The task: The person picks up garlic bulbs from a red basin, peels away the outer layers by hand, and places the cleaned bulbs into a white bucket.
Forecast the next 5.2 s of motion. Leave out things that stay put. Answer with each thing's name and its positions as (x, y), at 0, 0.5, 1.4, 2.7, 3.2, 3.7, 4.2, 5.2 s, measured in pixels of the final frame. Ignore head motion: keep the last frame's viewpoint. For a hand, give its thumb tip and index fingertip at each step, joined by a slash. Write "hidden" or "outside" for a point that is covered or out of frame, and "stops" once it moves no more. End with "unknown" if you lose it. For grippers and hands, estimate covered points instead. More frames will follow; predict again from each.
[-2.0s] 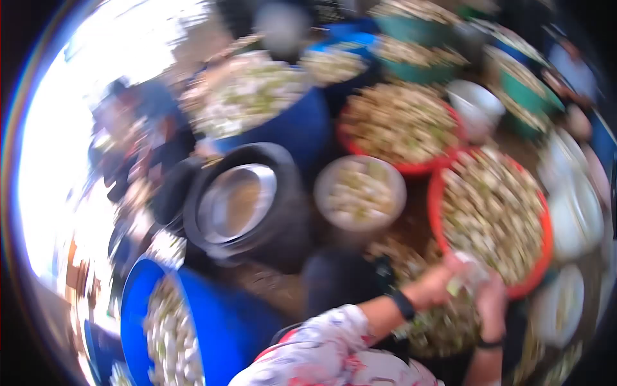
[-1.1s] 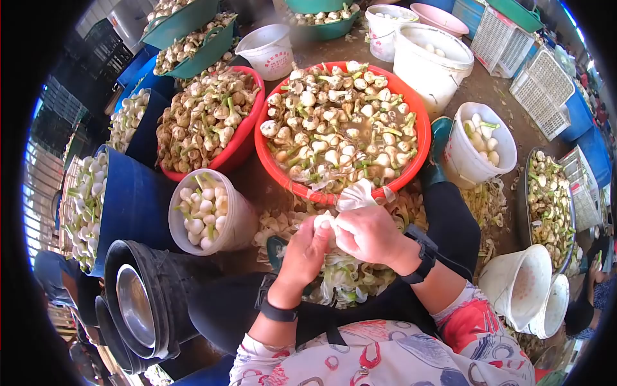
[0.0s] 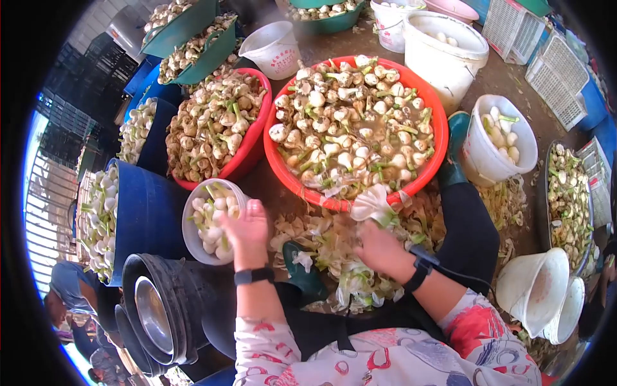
garlic bulb with green stem: hidden hidden (336, 256) (332, 252) (312, 259) (321, 244) (322, 242) (299, 229)
left hand: (226, 208)/(241, 201) (297, 159)/(294, 161) (345, 261)/(340, 243) (338, 257)/(333, 241) (294, 257)/(326, 244) (336, 254)/(322, 230) (332, 246)/(322, 223) (288, 234)/(302, 211)
right hand: (359, 248)/(365, 237) (355, 237)/(354, 230) (360, 256)/(363, 257) (354, 250)/(354, 246) (374, 229)/(380, 229) (346, 245)/(349, 245) (341, 231)/(342, 241) (320, 240)/(329, 244)

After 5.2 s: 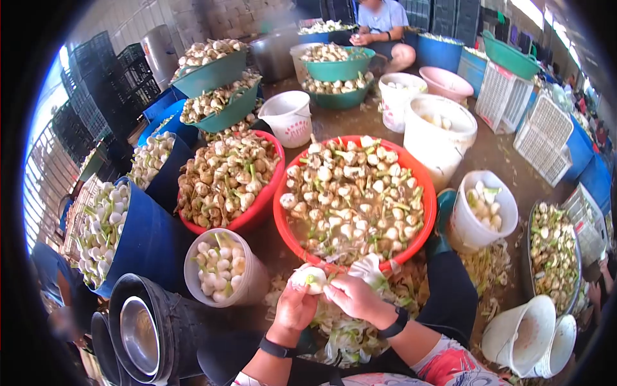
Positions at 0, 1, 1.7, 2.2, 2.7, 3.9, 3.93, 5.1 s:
garlic bulb with green stem: (309, 280) (297, 283) (325, 285) (305, 272) (317, 280) (276, 272) (266, 268) hidden
left hand: (302, 282)/(313, 267) (305, 289)/(299, 269) (326, 299)/(318, 277) (293, 278)/(301, 262) (315, 295)/(309, 275) (261, 273)/(277, 265) (250, 272)/(266, 263) (320, 234)/(310, 234)
right hand: (326, 290)/(332, 295) (367, 291)/(379, 289) (341, 286)/(343, 289) (348, 278)/(343, 285) (333, 290)/(332, 292) (333, 295)/(333, 289) (336, 295)/(336, 288) (363, 294)/(358, 296)

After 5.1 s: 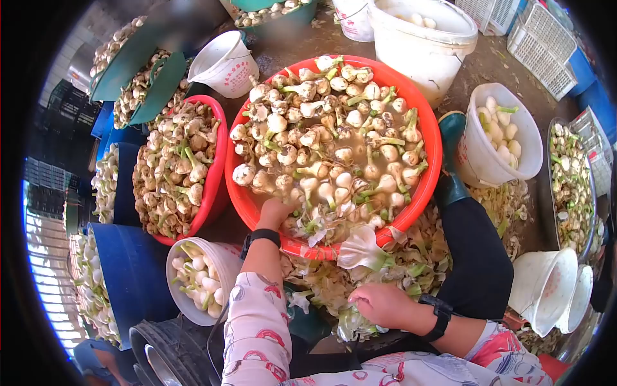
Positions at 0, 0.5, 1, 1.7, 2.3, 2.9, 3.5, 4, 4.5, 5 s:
garlic bulb with green stem: hidden (344, 297) (328, 337) (304, 322) (316, 328) (294, 330) (289, 304) hidden hidden hidden
large garlic bulb with green stem: hidden hidden hidden hidden hidden hidden hidden hidden (270, 174) (325, 324)
left hand: (293, 204)/(283, 206) (351, 316)/(355, 288) (332, 343)/(317, 316) (286, 313)/(303, 305) (332, 339)/(318, 312) (273, 320)/(296, 320) (270, 297)/(285, 294) (265, 189)/(267, 194) (279, 188)/(280, 193) (338, 342)/(326, 304)
right hand: (360, 302)/(355, 302) (363, 292)/(347, 290) (357, 345)/(358, 337) (336, 318)/(326, 310) (332, 321)/(337, 323) (385, 265)/(366, 275) (356, 321)/(360, 300) (490, 143)/(466, 148) (409, 201)/(394, 212) (358, 333)/(349, 318)

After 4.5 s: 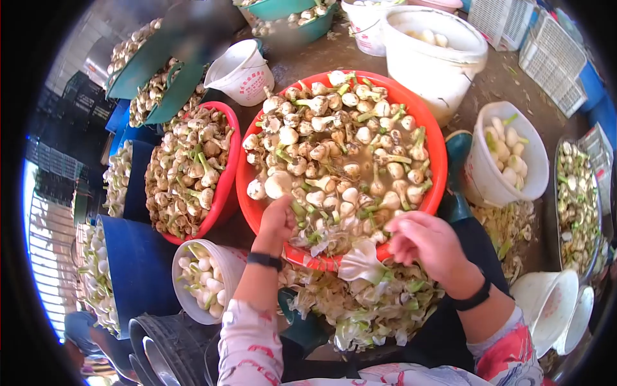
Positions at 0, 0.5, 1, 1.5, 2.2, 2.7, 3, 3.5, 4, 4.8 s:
large garlic bulb with green stem: (279, 185) (316, 330) (288, 334) (306, 327) (258, 303) (361, 183) (358, 198) (350, 231) (418, 135) hidden
left hand: (286, 199)/(287, 204) (327, 347)/(320, 312) (272, 347)/(297, 317) (322, 341)/(307, 312) (241, 300)/(258, 290) (300, 247)/(311, 244) (296, 221)/(302, 220) (318, 242)/(317, 230) (332, 280)/(338, 271) (314, 231)/(320, 227)
right hand: (405, 221)/(391, 230) (346, 340)/(339, 326) (345, 309)/(351, 310) (340, 321)/(331, 317) (330, 372)/(330, 371) (360, 162)/(361, 173) (357, 185)/(360, 179) (355, 210)/(338, 214) (441, 104)/(417, 107) (329, 154)/(323, 148)

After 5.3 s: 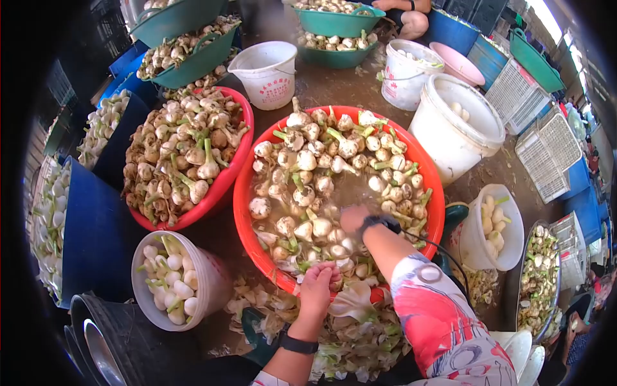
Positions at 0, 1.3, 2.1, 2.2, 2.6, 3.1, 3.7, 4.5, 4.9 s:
large garlic bulb with thick stem: hidden (329, 359) (292, 358) (294, 354) (322, 368) (321, 370) (314, 348) (323, 302) (312, 359)
left hand: (328, 267)/(334, 265) (329, 360)/(316, 341) (269, 346)/(290, 335) (270, 344)/(297, 334) outside/(326, 359) outside/(323, 353) (284, 332)/(313, 323) (293, 322)/(303, 307) (296, 337)/(308, 336)
right hand: (348, 227)/(348, 223) (355, 362)/(356, 368) (320, 375)/(317, 358) (315, 370)/(314, 356) (339, 359)/(334, 362) (342, 362)/(339, 356) (312, 373)/(309, 348) (354, 290)/(342, 287) (336, 370)/(339, 355)

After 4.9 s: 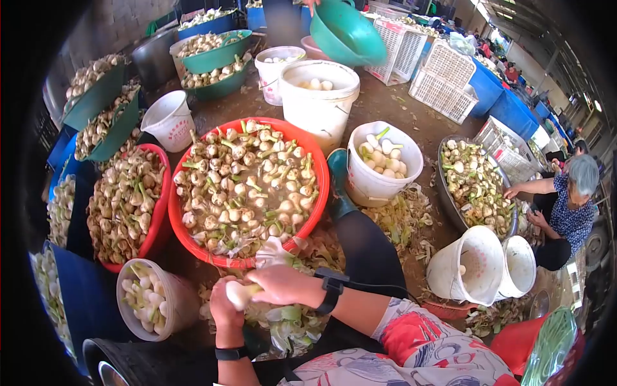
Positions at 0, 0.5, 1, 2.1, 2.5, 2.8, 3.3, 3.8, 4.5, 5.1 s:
large garlic bulb with thick stem: (238, 294) (290, 161) (310, 60) hidden hidden hidden hidden hidden hidden hidden
garlic bulb with green stem: hidden hidden hidden hidden (255, 241) (246, 282) (243, 301) (247, 288) (232, 247) (238, 208)
left hand: (220, 279)/(230, 278) (231, 278)/(237, 278) (239, 269)/(246, 268) (247, 201)/(246, 202) (241, 230)/(257, 228) (233, 273)/(244, 266) (221, 274)/(247, 289) (259, 292)/(244, 272) (218, 239)/(231, 238) (224, 204)/(231, 205)
right hand: (257, 297)/(256, 285) (289, 174)/(294, 184) (296, 71)/(294, 77) (285, 228)/(281, 231) (278, 233)/(272, 225) (268, 277)/(262, 271) (273, 242)/(275, 236) (264, 279)/(270, 285) (253, 248)/(249, 245) (245, 214)/(247, 210)

